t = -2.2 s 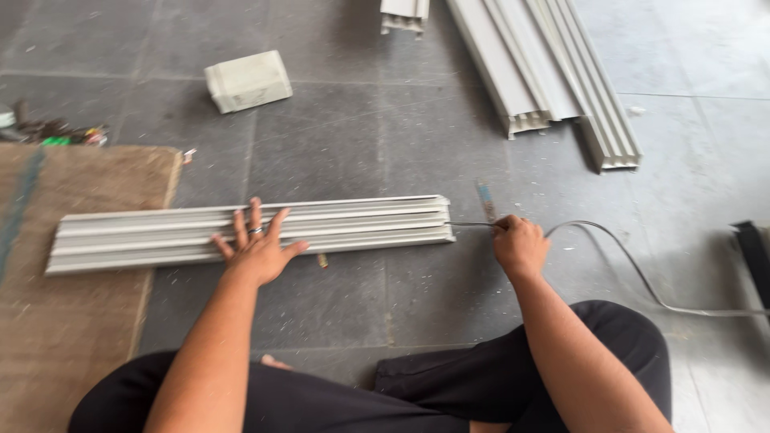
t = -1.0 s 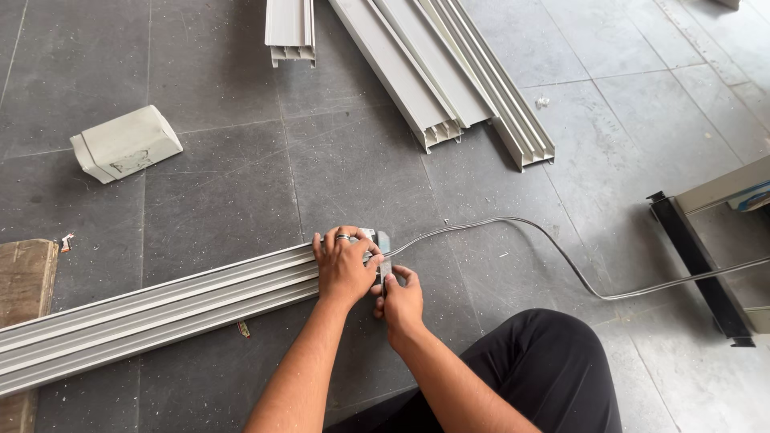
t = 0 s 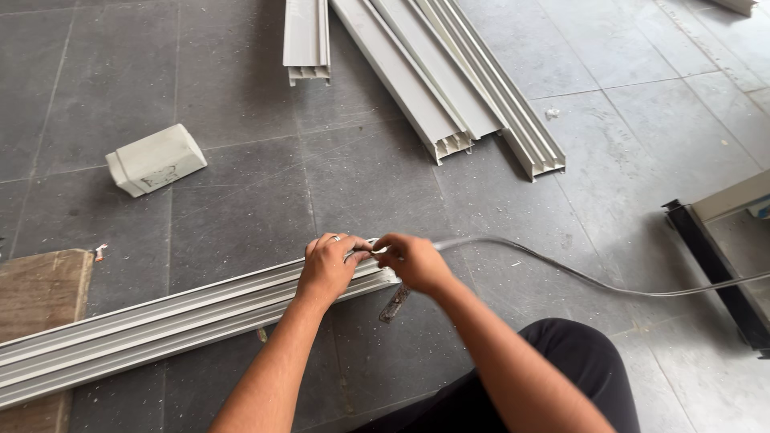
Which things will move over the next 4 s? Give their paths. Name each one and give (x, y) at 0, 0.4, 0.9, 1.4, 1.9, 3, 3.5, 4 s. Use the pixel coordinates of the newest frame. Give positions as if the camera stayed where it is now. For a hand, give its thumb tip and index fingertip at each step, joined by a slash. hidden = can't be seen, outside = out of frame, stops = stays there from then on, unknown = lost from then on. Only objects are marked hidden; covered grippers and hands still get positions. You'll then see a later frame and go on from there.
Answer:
white grooved frame profile with narrow channels: (162, 327) (168, 321) (176, 317) (180, 312) (176, 321) (227, 313) (145, 344) (165, 343)
long grey sealing strip: (559, 267) (556, 250) (556, 256) (554, 258) (544, 268) (506, 282) (498, 285) (521, 226)
left hand: (368, 255)/(368, 249) (374, 247)/(371, 236) (356, 245)/(362, 247) (349, 242)/(358, 244) (334, 250)/(336, 250) outside (247, 298)/(211, 277) (252, 299)/(221, 279)
right hand: (380, 259)/(375, 247) (391, 241)/(388, 235) (386, 249)/(384, 246) (382, 249)/(379, 245) (371, 254)/(376, 248) (394, 247)/(401, 239) (369, 263)/(368, 263) (411, 249)/(411, 250)

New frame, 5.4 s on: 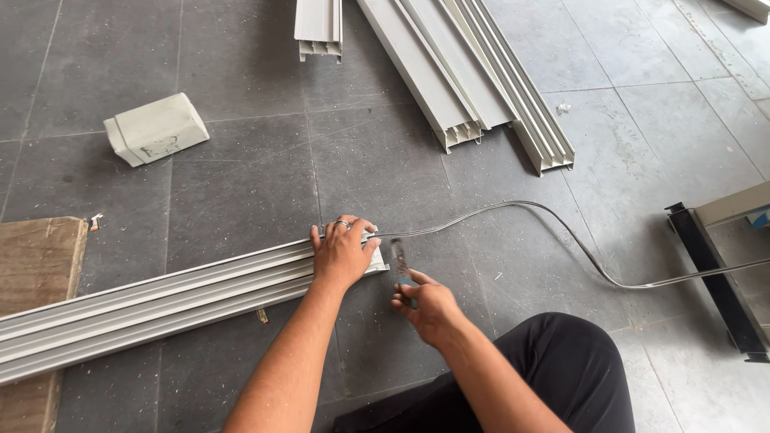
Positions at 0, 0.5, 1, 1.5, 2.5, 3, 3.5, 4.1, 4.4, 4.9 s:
white grooved frame profile with narrow channels: (162, 308) (177, 295) (179, 297) (187, 293) (175, 297) (175, 298) (173, 298) (171, 297) (168, 296) (105, 340)
blue and black saw blade: (403, 272) (384, 243) (375, 234) (385, 230) (374, 239) (370, 238) (367, 235) (365, 237) (369, 237) (443, 213)
long grey sealing strip: (571, 233) (550, 233) (548, 234) (552, 243) (544, 232) (546, 239) (546, 241) (545, 243) (545, 241) (531, 234)
left hand: (378, 243)/(370, 231) (378, 229)/(372, 227) (375, 227)/(370, 225) (372, 224)/(367, 223) (367, 221)/(359, 220) (367, 225)/(359, 225) (364, 226)/(357, 226) (362, 227)/(355, 227) (354, 223)/(349, 222) (253, 316)/(261, 255)
right hand: (406, 285)/(408, 272) (394, 255)/(391, 249) (375, 245)/(382, 245) (391, 236)/(395, 236) (379, 247)/(384, 243) (371, 246)/(378, 243) (378, 243)/(382, 241) (374, 245)/(378, 242) (376, 249)/(381, 247) (387, 290)/(408, 255)

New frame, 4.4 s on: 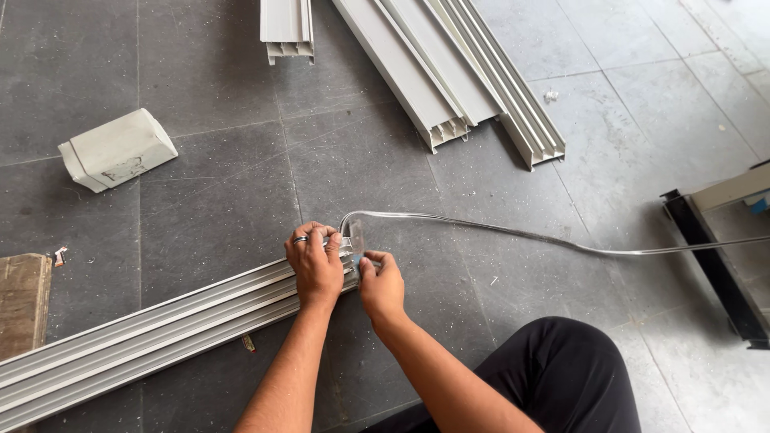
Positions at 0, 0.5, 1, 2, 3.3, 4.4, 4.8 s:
white grooved frame profile with narrow channels: (144, 338) (79, 392) (119, 390) outside hidden hidden hidden
white ribbed frame profile: (491, 67) (491, 67) (491, 67) hidden (484, 58) (147, 348) (101, 361)
blue and black saw blade: (359, 248) (432, 208) stops
left hand: (341, 237)/(335, 236) (241, 346)/(243, 281) (238, 381)/(240, 309) outside (316, 284)/(305, 268) (202, 332)/(210, 331) (293, 327)/(254, 286)
right hand: (367, 262)/(371, 259) (381, 307)/(399, 268) (331, 344)/(348, 296) outside (512, 151)/(551, 117) (364, 336)/(337, 270) (372, 330)/(359, 262)

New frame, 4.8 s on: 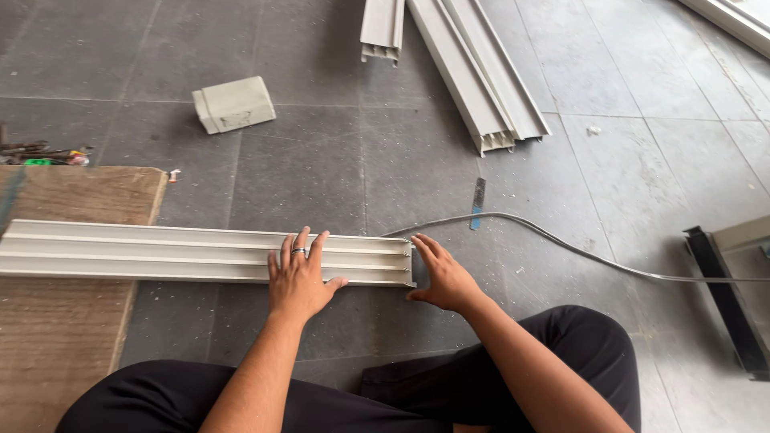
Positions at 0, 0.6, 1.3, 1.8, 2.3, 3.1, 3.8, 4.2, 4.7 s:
white ribbed frame profile: (202, 254) (230, 250) hidden hidden (229, 257) (236, 237) (283, 218) (303, 206) (297, 207)
long grey sealing strip: (565, 244) (565, 244) (565, 244) (565, 244) (565, 244) (583, 243) (598, 304) (625, 307) (634, 310)
right hand: (410, 299)/(412, 237) (418, 268)/(416, 255) (409, 281)/(415, 279) (408, 284)/(413, 281) (418, 283)/(423, 277) (455, 210)/(455, 208) (450, 245)/(448, 254) (430, 244)/(427, 236) (417, 260)/(413, 253)

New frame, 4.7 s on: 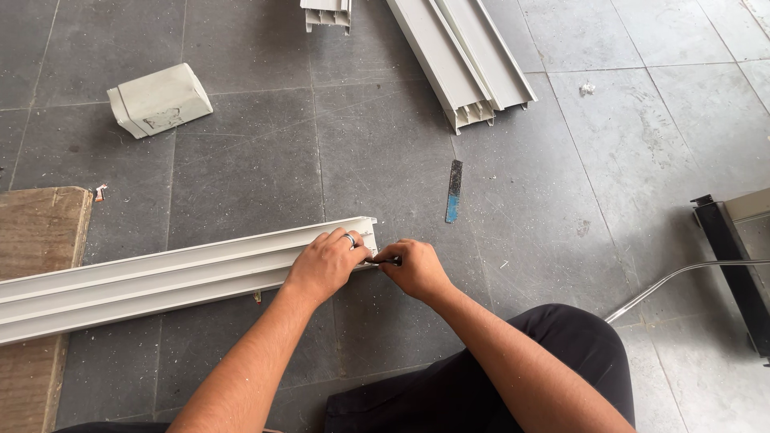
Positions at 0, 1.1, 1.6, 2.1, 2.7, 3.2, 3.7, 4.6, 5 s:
white ribbed frame profile: (156, 281) (175, 269) (231, 252) (193, 263) (170, 273) (171, 275) (147, 281) (163, 267) (162, 269)
blue and black saw blade: (454, 191) (454, 191) (454, 191) (454, 191) (454, 191) (454, 191) (454, 191) (426, 246) (410, 263)
long grey sealing strip: (626, 308) (560, 249) (518, 241) (534, 263) (557, 269) (555, 253) (584, 252) stops
left hand: (353, 254)/(363, 255) (191, 282)/(198, 274) outside (133, 280)/(130, 243) (263, 283)/(240, 240) (260, 285)/(237, 242) (256, 286)/(231, 243) (266, 271)/(240, 233) (271, 273)/(240, 234)
right hand: (383, 267)/(379, 259) (402, 248)/(407, 244) (442, 236)/(444, 231) (414, 250)/(416, 245) (426, 257)/(428, 257) (435, 255)/(437, 253) (454, 216)/(468, 216) (421, 260)/(426, 241) (410, 272)/(392, 258)

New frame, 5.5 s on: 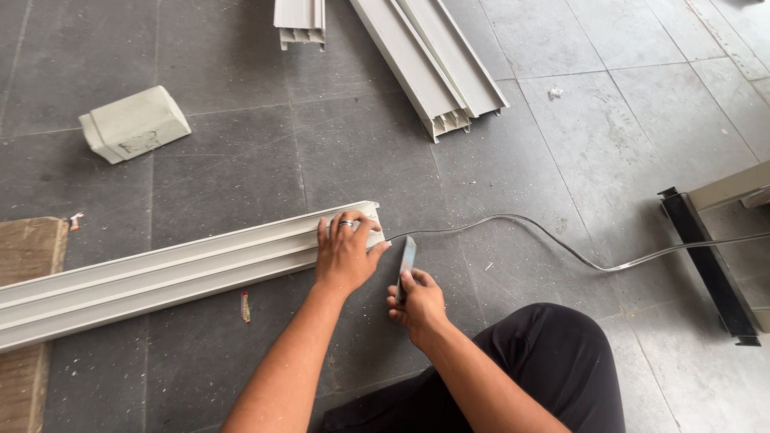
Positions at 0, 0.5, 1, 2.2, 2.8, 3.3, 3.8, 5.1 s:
white ribbed frame profile: (156, 278) (171, 272) (166, 282) (157, 282) (151, 288) (177, 288) (171, 299) (117, 316)
blue and black saw blade: (405, 269) (380, 236) (381, 255) (424, 249) stops
long grey sealing strip: (557, 241) (535, 237) (545, 247) (552, 252) (545, 239) (499, 239) (510, 265) (397, 244)
left hand: (386, 246)/(377, 228) (392, 246)/(388, 242) (390, 251)/(384, 244) (350, 232)/(361, 238) (287, 251)/(299, 258) outside (4, 320)/outside (248, 285)/(210, 252)
right hand: (405, 274)/(400, 273) (384, 251)/(381, 249) (381, 266)/(380, 260) (387, 241)/(382, 237) (366, 245)/(371, 238) (387, 241)/(391, 235) (378, 249)/(385, 242) (400, 254)/(401, 252)

